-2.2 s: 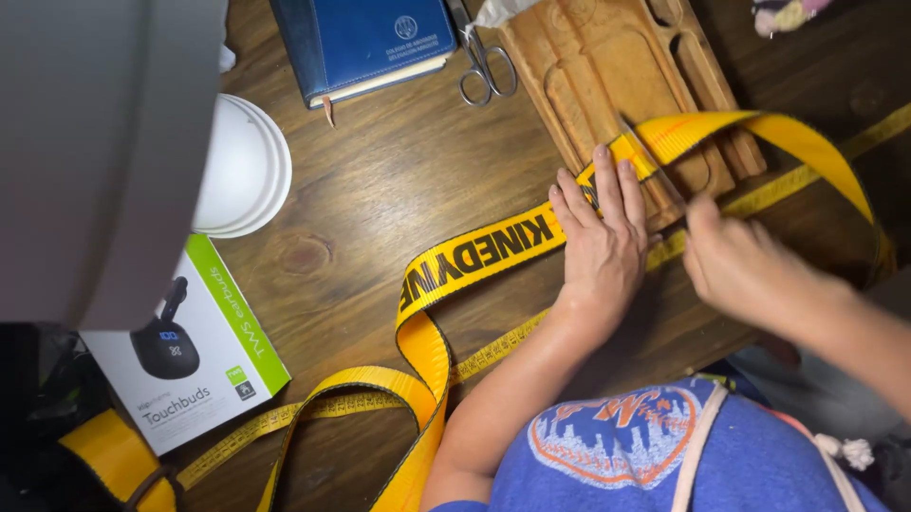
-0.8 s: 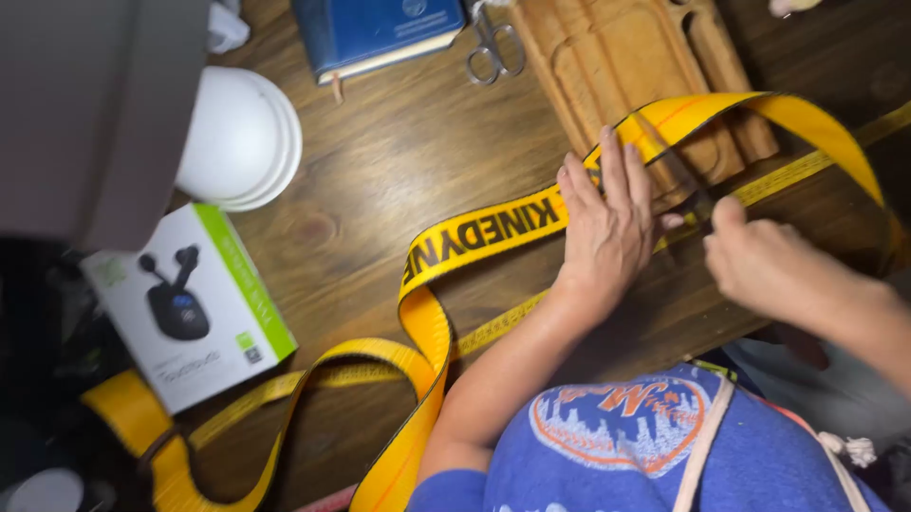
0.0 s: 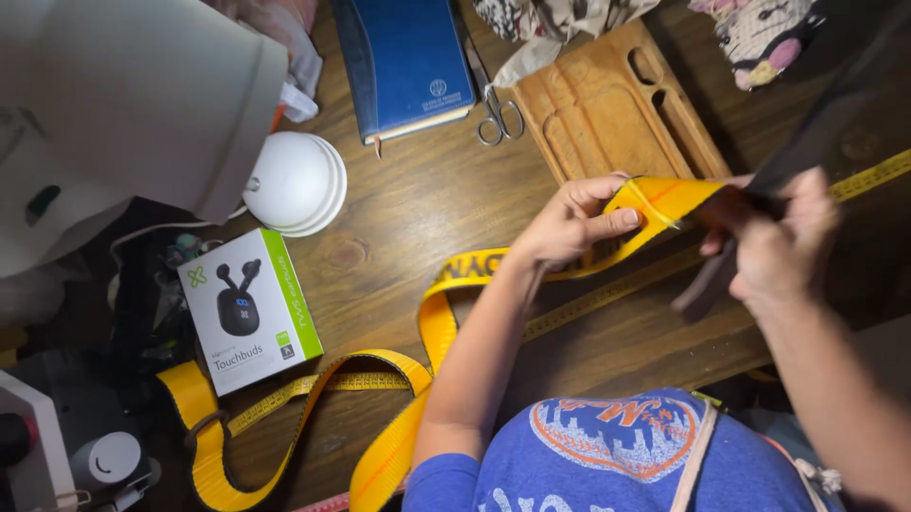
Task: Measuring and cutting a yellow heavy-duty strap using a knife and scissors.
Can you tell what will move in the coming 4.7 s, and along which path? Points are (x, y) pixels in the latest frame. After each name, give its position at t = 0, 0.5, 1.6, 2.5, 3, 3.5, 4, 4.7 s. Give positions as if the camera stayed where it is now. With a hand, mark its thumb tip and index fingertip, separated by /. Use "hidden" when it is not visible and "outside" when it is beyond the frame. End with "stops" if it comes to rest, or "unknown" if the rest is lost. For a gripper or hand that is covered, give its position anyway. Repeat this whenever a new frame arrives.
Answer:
yellow Kinedyne strap: (633, 220) (630, 219) (585, 232) (615, 241) (630, 241) (646, 235) (648, 236) (678, 255)
kitchen knife with wooden handle: (776, 178) (751, 202) (712, 159) stops
metal scissors: (491, 100) (491, 100) (474, 63) (871, 322) (785, 318) (754, 303) (741, 287) (721, 285)
left hand: (634, 219)/(647, 208) (641, 214)/(655, 195) (589, 225)/(603, 207) (605, 228)/(620, 206) (619, 235)/(630, 207) (636, 238)/(634, 223) (636, 239)/(634, 219) (663, 257)/(662, 238)
right hand: (708, 199)/(749, 189) (733, 219)/(737, 200) (495, 112)/(497, 97) (854, 267)/(812, 217) (859, 412)/(802, 343) (774, 360)/(742, 287) (757, 323)/(745, 327) (736, 314)/(723, 320)

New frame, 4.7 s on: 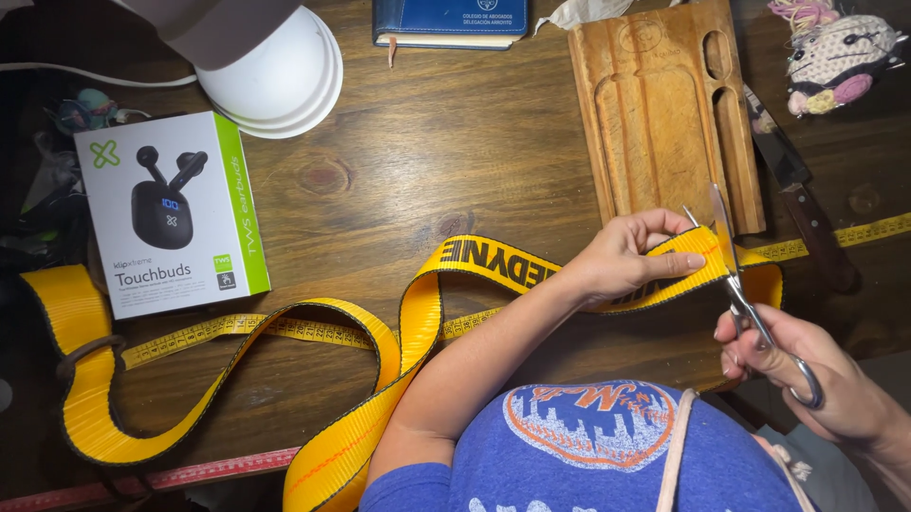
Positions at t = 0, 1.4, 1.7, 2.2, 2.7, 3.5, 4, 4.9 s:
yellow Kinedyne strap: (690, 263) (689, 277) (689, 276) (685, 273) (683, 272) (710, 260) (743, 364) (743, 352)
yellow strap piece with buckle: hidden hidden hidden hidden hidden (408, 332) (392, 291) (366, 278)
metal scissors: (743, 306) (728, 313) (730, 318) (725, 314) (722, 305) (703, 288) (729, 254) (811, 229)
left hand: (697, 265)/(698, 244) (696, 289)/(702, 272) (693, 286)/(699, 270) (688, 283)/(694, 269) (684, 284)/(690, 271) (670, 281)/(676, 269) (622, 263)/(628, 246) (716, 285)/(729, 250)
right hand: (748, 337)/(722, 338) (721, 363)/(710, 352) (719, 374)/(717, 365) (716, 364)/(714, 356) (715, 358)/(716, 348) (703, 330)/(691, 323) (697, 310)/(703, 282) (762, 276)/(753, 263)

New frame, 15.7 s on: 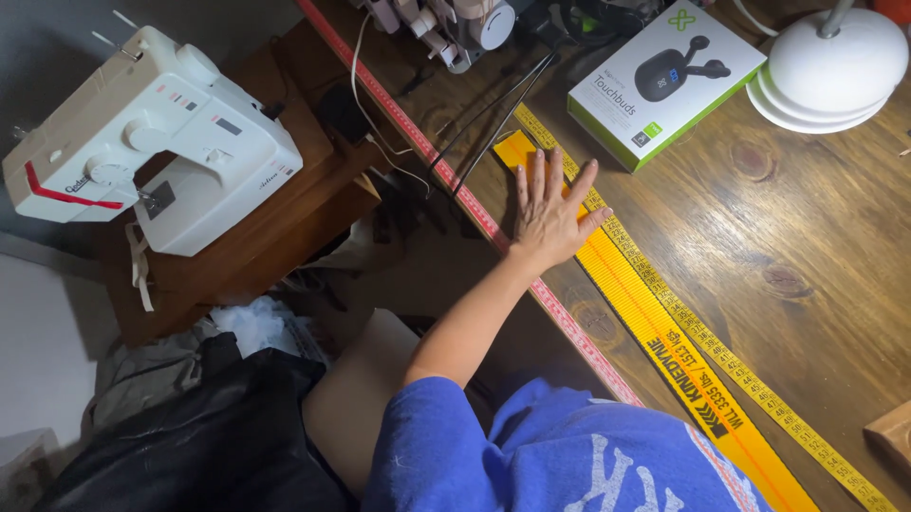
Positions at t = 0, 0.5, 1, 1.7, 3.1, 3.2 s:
yellow Kinedyne strap: (683, 363) (672, 354) (673, 386) (639, 390) (637, 388) (630, 389)
left hand: (609, 205)/(590, 157) (591, 178)/(578, 135) (578, 187)/(575, 141) (588, 175)/(578, 131) stops

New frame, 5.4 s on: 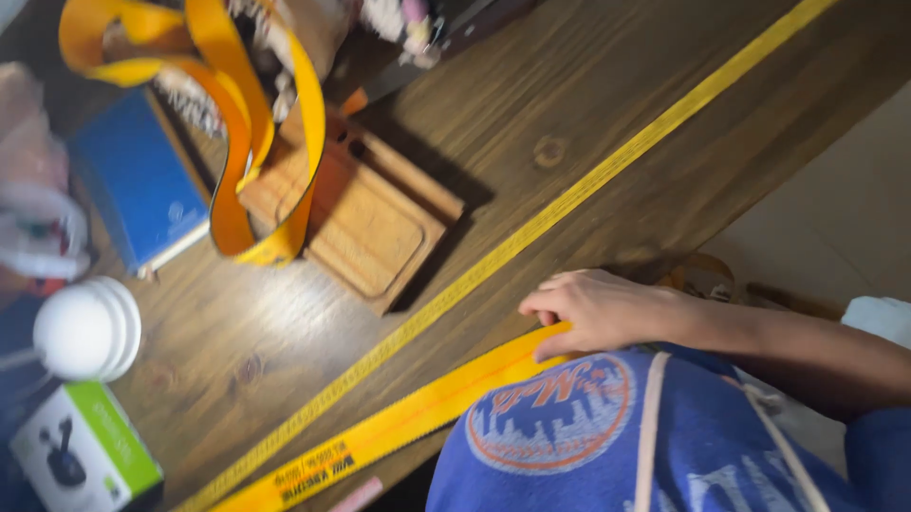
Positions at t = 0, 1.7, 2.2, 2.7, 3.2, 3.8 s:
yellow Kinedyne strap: (427, 408) (496, 290) (487, 297) (471, 288) (408, 374) outside
right hand: (531, 360)/(534, 321) (718, 94)/(737, 84) (744, 97)/(757, 90) (779, 193)/(768, 186) (582, 426)/(572, 428) outside

